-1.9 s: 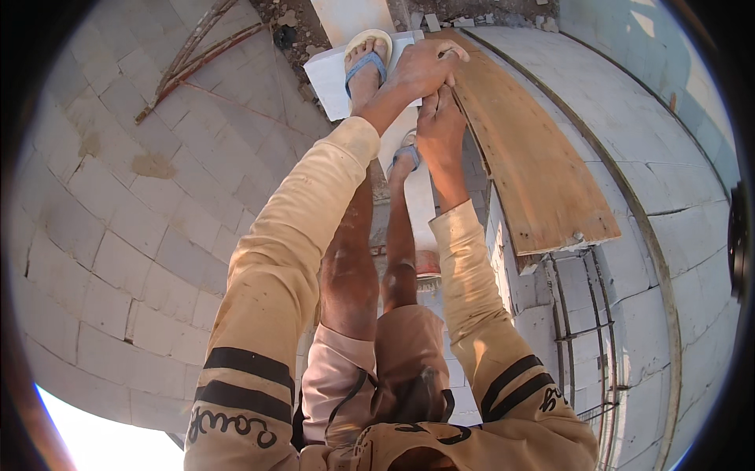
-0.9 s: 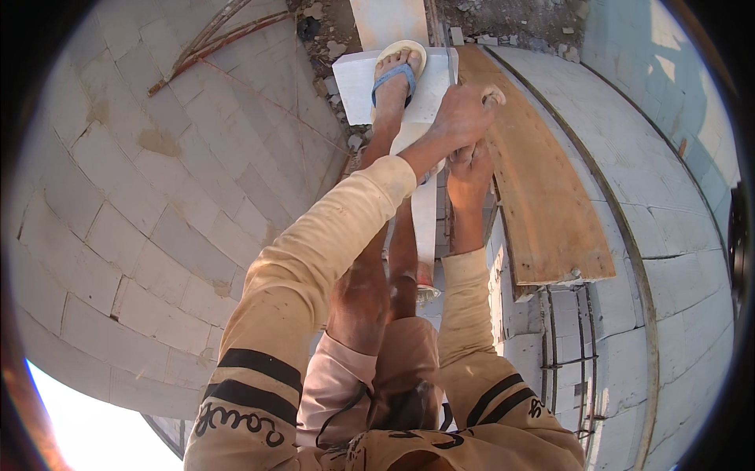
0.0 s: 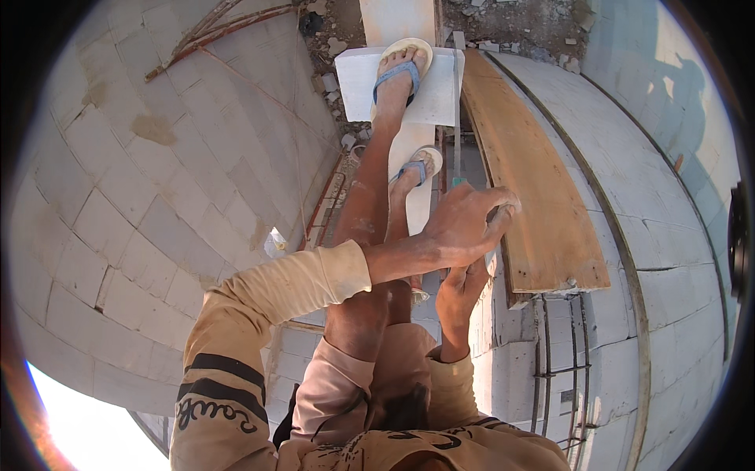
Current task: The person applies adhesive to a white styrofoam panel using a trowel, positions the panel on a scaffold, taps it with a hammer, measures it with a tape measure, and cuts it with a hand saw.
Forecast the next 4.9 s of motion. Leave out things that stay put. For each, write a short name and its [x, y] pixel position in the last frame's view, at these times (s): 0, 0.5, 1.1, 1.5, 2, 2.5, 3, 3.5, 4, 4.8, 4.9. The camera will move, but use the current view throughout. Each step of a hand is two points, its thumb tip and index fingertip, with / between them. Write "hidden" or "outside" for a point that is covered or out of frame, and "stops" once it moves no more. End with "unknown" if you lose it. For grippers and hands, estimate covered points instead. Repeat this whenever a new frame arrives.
hand saw with green handle: [457, 155] [456, 160] [458, 162] [464, 112] [466, 97] [470, 80] [471, 65] [465, 109] [461, 106] [458, 163] [461, 149]
left hand: [506, 210]/[509, 202] [500, 215]/[504, 197] [496, 207]/[490, 205] [495, 137]/[488, 145] [494, 122]/[483, 133] [497, 103]/[486, 112] [491, 82]/[478, 98] [495, 72]/[483, 92] [489, 67]/[478, 80] [485, 223]/[469, 222] [496, 191]/[480, 195]
right hand: [466, 234]/[461, 221] [458, 253]/[461, 227] [457, 240]/[461, 219] [457, 179]/[456, 165] [455, 160]/[452, 150] [460, 139]/[455, 127] [458, 126]/[460, 118] [454, 121]/[461, 117] [455, 106]/[460, 104] [442, 252]/[447, 234] [454, 220]/[463, 202]

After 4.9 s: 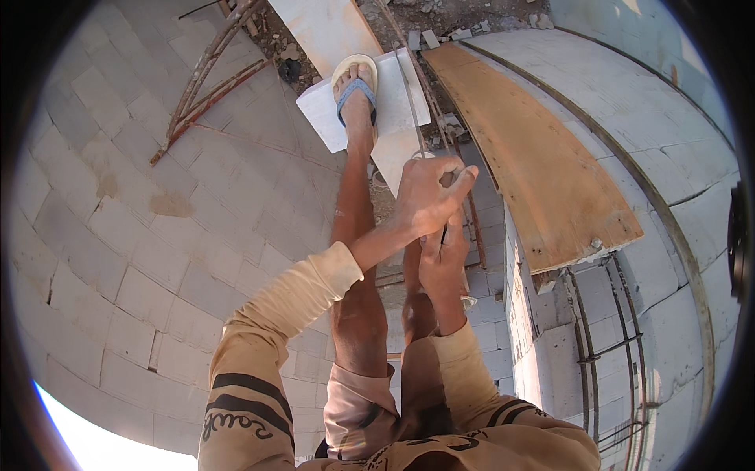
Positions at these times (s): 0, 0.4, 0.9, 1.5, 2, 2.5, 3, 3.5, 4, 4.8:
hand saw with green handle: [421, 141] [418, 152] [416, 135] [414, 153] [416, 159] [421, 161] [416, 153] [418, 136] [416, 116] [416, 131]
left hand: [472, 171]/[461, 181] [461, 198]/[452, 204] [459, 161]/[451, 170] [465, 199]/[455, 202] [469, 207]/[457, 210] [477, 201]/[469, 201] [476, 186]/[467, 187] [476, 166]/[470, 169] [469, 136]/[461, 141] [478, 162]/[461, 168]
right hand: [436, 215]/[442, 194] [432, 238]/[436, 220] [431, 204]/[434, 193] [430, 230]/[440, 204] [441, 250]/[450, 223] [445, 219]/[444, 203] [440, 213]/[433, 205] [447, 197]/[439, 186] [436, 170]/[429, 166] [441, 189]/[432, 190]

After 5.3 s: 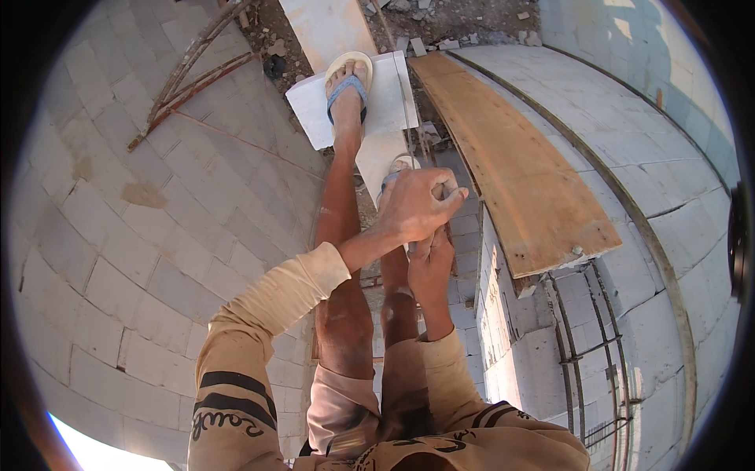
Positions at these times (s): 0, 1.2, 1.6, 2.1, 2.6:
hand saw with green handle: [410, 153] [404, 86] [413, 158] [414, 157] [412, 164]
left hand: [460, 194]/[442, 198] [436, 101]/[420, 110] [457, 214]/[441, 213] [454, 219]/[440, 217] [452, 231]/[437, 229]
right hand: [424, 221]/[419, 211] [407, 133]/[405, 126] [417, 240]/[417, 227] [417, 243]/[420, 223] [415, 259]/[419, 238]

